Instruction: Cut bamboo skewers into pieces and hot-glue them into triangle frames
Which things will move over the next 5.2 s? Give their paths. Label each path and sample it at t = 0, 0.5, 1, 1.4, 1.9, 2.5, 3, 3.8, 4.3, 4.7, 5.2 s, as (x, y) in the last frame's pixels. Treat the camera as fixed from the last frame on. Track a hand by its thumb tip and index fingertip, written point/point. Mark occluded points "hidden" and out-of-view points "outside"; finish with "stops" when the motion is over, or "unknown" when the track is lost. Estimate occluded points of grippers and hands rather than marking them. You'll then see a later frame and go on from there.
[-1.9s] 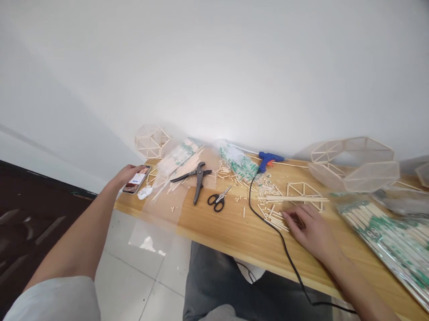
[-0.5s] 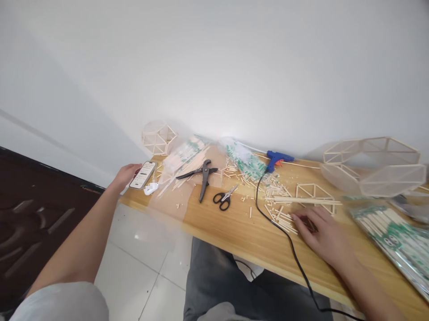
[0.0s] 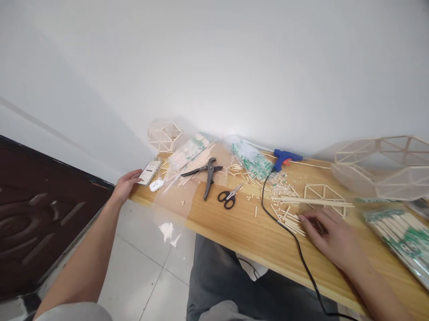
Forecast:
left hand: (143, 178)/(143, 171) (145, 179)/(143, 171) (143, 178)/(143, 171) (143, 178)/(143, 171) (146, 174)/(144, 171) stops

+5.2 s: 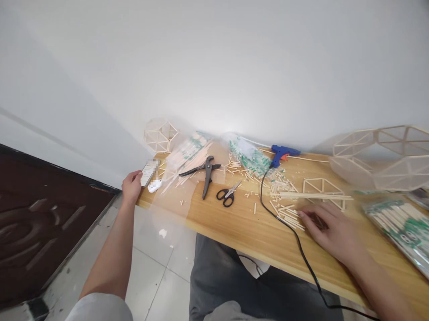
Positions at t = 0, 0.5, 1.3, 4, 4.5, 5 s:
left hand: (141, 173)/(141, 172) (142, 173)/(141, 171) (153, 177)/(142, 168) unknown

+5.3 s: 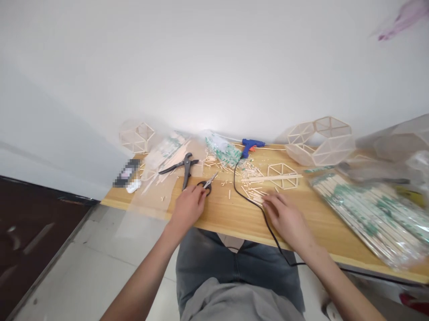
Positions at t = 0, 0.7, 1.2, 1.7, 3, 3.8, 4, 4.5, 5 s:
dark gray cutting pliers: (187, 164) (187, 164) (187, 164) (187, 164) (188, 164) (201, 146) (191, 123) (198, 121) (197, 119)
left hand: (206, 194)/(208, 195) (120, 176)/(119, 175) (125, 175)/(124, 173) (119, 172)/(119, 172) (191, 181)/(176, 168) (208, 159)/(204, 163) (203, 127)/(211, 142) (206, 117)/(217, 127) (225, 130)/(224, 132)
right hand: (267, 204)/(263, 202) (269, 201)/(269, 200) (272, 200)/(269, 196) (278, 200)/(273, 189) (278, 200)/(272, 192) (274, 190)/(274, 178) (265, 187)/(257, 186) (204, 200)/(214, 199) (216, 199)/(212, 201)

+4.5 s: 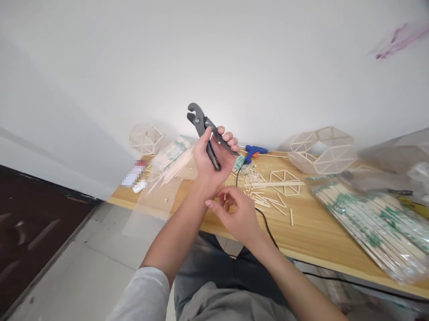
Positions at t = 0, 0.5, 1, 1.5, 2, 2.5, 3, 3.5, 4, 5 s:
dark gray cutting pliers: (204, 128) (203, 126) (223, 132) (241, 165) (247, 172) (248, 171) (247, 170) (231, 154) (238, 160) (241, 166)
short bamboo piece: hidden hidden hidden (261, 166) (263, 171) (263, 173) (261, 173) (267, 167) (265, 170) (257, 177)
left hand: (211, 124)/(221, 134) (228, 137)/(227, 138) (224, 145)/(223, 144) (232, 170)/(234, 160) (235, 176)/(239, 168) (236, 177)/(239, 170) (235, 176)/(237, 170) (231, 161)/(224, 167) (232, 167)/(228, 168) (236, 172)/(234, 170)
right hand: (207, 201)/(216, 201) (218, 201)/(214, 203) (260, 176)/(257, 178) (261, 169)/(256, 166) (260, 171)/(258, 179) (260, 172)/(258, 181) (260, 172)/(258, 179) (266, 169)/(266, 166) (261, 172)/(264, 165) (254, 177)/(255, 178)

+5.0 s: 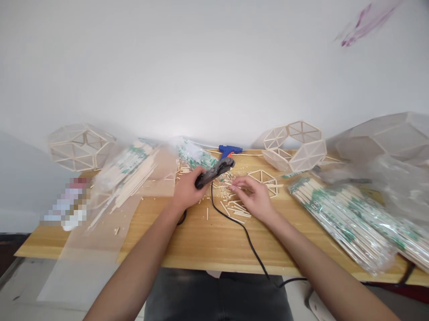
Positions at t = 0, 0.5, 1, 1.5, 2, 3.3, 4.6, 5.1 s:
dark gray cutting pliers: (215, 172) (224, 176) (213, 168) (213, 166) (223, 174) (190, 168) stops
short bamboo piece: (234, 185) (227, 188) hidden hidden hidden (244, 206) (258, 206) (258, 205)
bunch of long bamboo skewers: (267, 186) (267, 186) (252, 184) (280, 199) (288, 204) stops
left hand: (210, 182)/(207, 179) (221, 187)/(215, 190) (205, 179)/(202, 180) (206, 178)/(204, 177) (213, 187)/(211, 188) (181, 175)/(171, 166) (53, 211)/(45, 207) (68, 209)/(67, 200)
right hand: (230, 187)/(232, 186) (226, 192)/(228, 186) (257, 186)/(253, 185) (279, 198)/(277, 192) (222, 190)/(222, 183) (247, 208)/(241, 205) (261, 215)/(259, 210) (261, 216)/(260, 211)

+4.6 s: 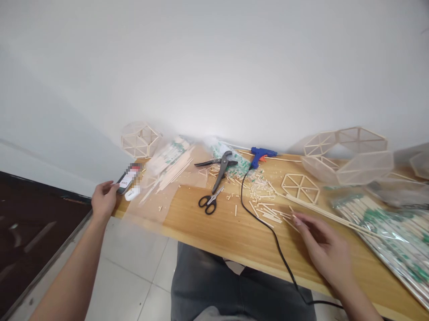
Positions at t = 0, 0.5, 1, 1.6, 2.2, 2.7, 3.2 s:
left hand: (120, 184)/(115, 181) (129, 184)/(128, 178) (121, 177)/(121, 177) (138, 166)/(128, 171) (139, 165)/(128, 171) (132, 165)/(130, 171) unknown

